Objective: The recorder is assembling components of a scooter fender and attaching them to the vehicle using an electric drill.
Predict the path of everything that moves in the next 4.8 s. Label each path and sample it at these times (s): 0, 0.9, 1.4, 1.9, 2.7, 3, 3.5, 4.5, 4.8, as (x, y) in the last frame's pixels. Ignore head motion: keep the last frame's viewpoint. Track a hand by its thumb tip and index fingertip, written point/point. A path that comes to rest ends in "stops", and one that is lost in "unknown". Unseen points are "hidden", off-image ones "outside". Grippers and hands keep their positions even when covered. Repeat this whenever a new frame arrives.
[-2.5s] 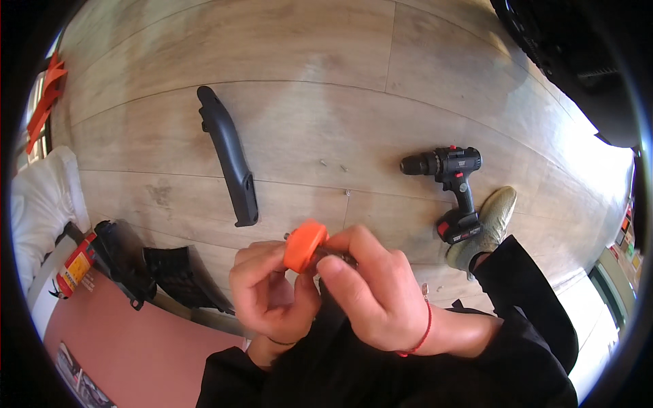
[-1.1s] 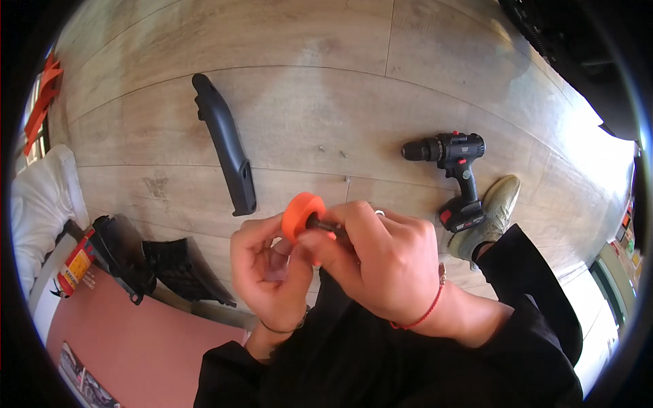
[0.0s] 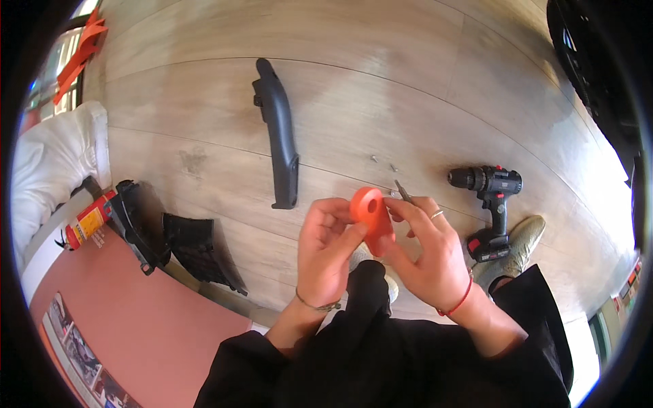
black plastic fender cover: (281, 133) (280, 134) (312, 135) (314, 141) (283, 150) (293, 147) (288, 157) (298, 144) (300, 155)
orange plastic cap: (372, 219) (360, 203) (372, 205) (376, 211) (354, 237) (364, 242) (362, 244) (376, 236) (376, 243)
metal screwdriver bit: (404, 194) (386, 172) (409, 168) (406, 179) (400, 212) (390, 268) (370, 248) (393, 228) (390, 232)
left hand: (360, 228)/(351, 203) (313, 200)/(305, 175) (356, 227)/(350, 194) (349, 232)/(355, 197) (346, 244)/(324, 187) (354, 252)/(332, 191) (357, 259)/(334, 198) (368, 259)/(358, 211) (366, 252)/(355, 206)
right hand: (394, 239)/(394, 207) (357, 227)/(373, 181) (363, 234)/(393, 176) (372, 237)/(394, 183) (379, 260)/(385, 223) (393, 275)/(394, 257) (389, 261)/(388, 253) (404, 244)/(416, 231) (390, 248)/(404, 227)

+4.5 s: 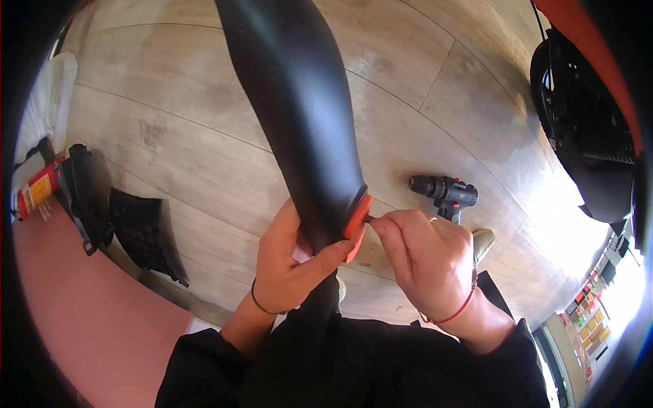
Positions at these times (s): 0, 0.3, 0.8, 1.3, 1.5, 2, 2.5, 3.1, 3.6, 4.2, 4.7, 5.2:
black plastic fender cover: (308, 114) (307, 128) (365, 113) (449, 90) (509, 135) (567, 195) (389, 103) (334, 121) (342, 131) (400, 129) (484, 114) (593, 189)
orange plastic cap: (357, 224) (357, 232) (381, 216) hidden hidden hidden (415, 240) (348, 274) (349, 279) (415, 246) hidden hidden
metal screwdriver bit: (370, 219) (371, 221) (389, 228) hidden hidden hidden hidden (374, 258) (371, 262) (428, 267) hidden hidden
left hand: (346, 248)/(341, 197) (345, 240)/(338, 192) (370, 245)/(360, 197) (398, 289)/(391, 213) (411, 294)/(362, 163) (412, 337)/(410, 197) (399, 293)/(395, 164) (306, 314)/(389, 184) (307, 317)/(390, 197) (402, 294)/(417, 204) (425, 304)/(422, 175) (444, 318)/(462, 189)
right hand: (380, 237)/(394, 224) (369, 237)/(387, 217) (389, 230)/(393, 233) (425, 237)/(408, 236) (442, 252)/(430, 237) (465, 247)/(471, 205) (444, 259)/(442, 239) (406, 283)/(402, 267) (418, 281)/(398, 265) (435, 245)/(445, 251) (450, 253)/(449, 238) (460, 270)/(460, 251)

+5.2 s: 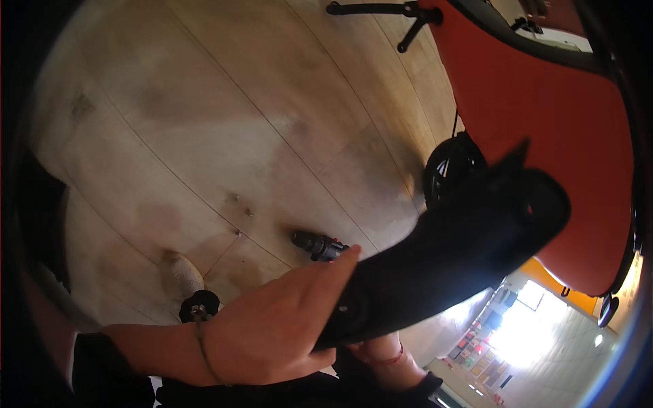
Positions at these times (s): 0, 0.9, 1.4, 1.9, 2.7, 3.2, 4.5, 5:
black plastic fender cover: (454, 255) (470, 281) (466, 254) (334, 164) (366, 230) (388, 235) (390, 215) (411, 158)
orange plastic cap: hidden hidden hidden (341, 258) (322, 273) (362, 268) (349, 226) (397, 211)
metal screwdriver bit: hidden hidden hidden (371, 276) hidden hidden hidden (405, 224)
left hand: (331, 346)/(347, 250) (331, 375)/(354, 268) (337, 361)/(356, 257) (344, 279)/(354, 230) (313, 290)/(331, 249) (354, 272)/(364, 236) (408, 216)/(402, 191) (429, 135)/(416, 134)
right hand: (336, 313)/(336, 297) (355, 304)/(342, 286) (373, 294)/(341, 292) (379, 282)/(367, 266) (343, 285)/(337, 247) (395, 252)/(376, 231) (377, 212)/(381, 213) (374, 228)/(398, 216)

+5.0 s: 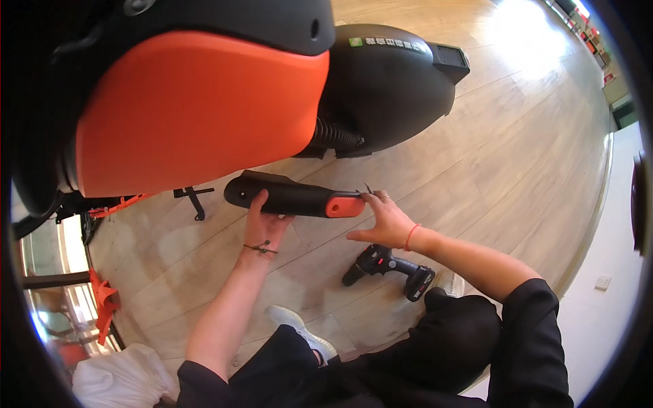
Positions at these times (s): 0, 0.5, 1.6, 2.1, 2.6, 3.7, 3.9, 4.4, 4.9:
black plastic fender cover: (291, 198) (304, 194) (317, 160) (316, 159) (307, 146) (310, 156) (309, 157) (303, 148) (294, 136)
orange plastic cap: (345, 207) (348, 201) (346, 166) (343, 166) (337, 152) (339, 161) (339, 161) (332, 153) (321, 132)
metal screwdriver bit: (368, 190) (371, 182) hidden hidden hidden (344, 187) (338, 175) (339, 172) (339, 182)
left hand: (264, 193)/(276, 184) (260, 199)/(274, 180) (272, 148)/(281, 145) (273, 146)/(285, 144) (273, 142)/(284, 142) (269, 145)/(285, 145) (268, 144)/(284, 145) (271, 141)/(285, 143) (272, 136)/(282, 144)
right hand: (351, 236)/(361, 194) (363, 183)/(355, 191) (364, 158)/(361, 146) (359, 160)/(360, 151) (335, 223)/(330, 215) (345, 193)/(342, 187) (341, 184)/(338, 180) (341, 179)/(337, 176) (340, 187)/(337, 185)

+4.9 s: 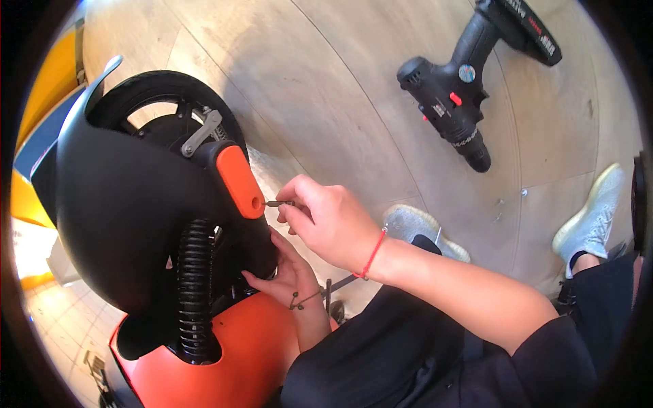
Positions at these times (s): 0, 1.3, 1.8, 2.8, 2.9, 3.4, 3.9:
black plastic fender cover: (247, 224) (243, 234) (252, 224) (261, 213) stops
orange plastic cap: (240, 182) (229, 189) (245, 180) (263, 158) stops
metal screwdriver bit: (280, 204) (268, 205) (266, 200) (266, 195) (268, 195) (271, 184) (270, 190)
right hand: (287, 205)/(289, 198) (271, 211)/(273, 202) (268, 202)/(268, 194) (268, 194)/(280, 202) (268, 192)/(283, 206) (269, 192)/(275, 184) (270, 184)/(283, 206)

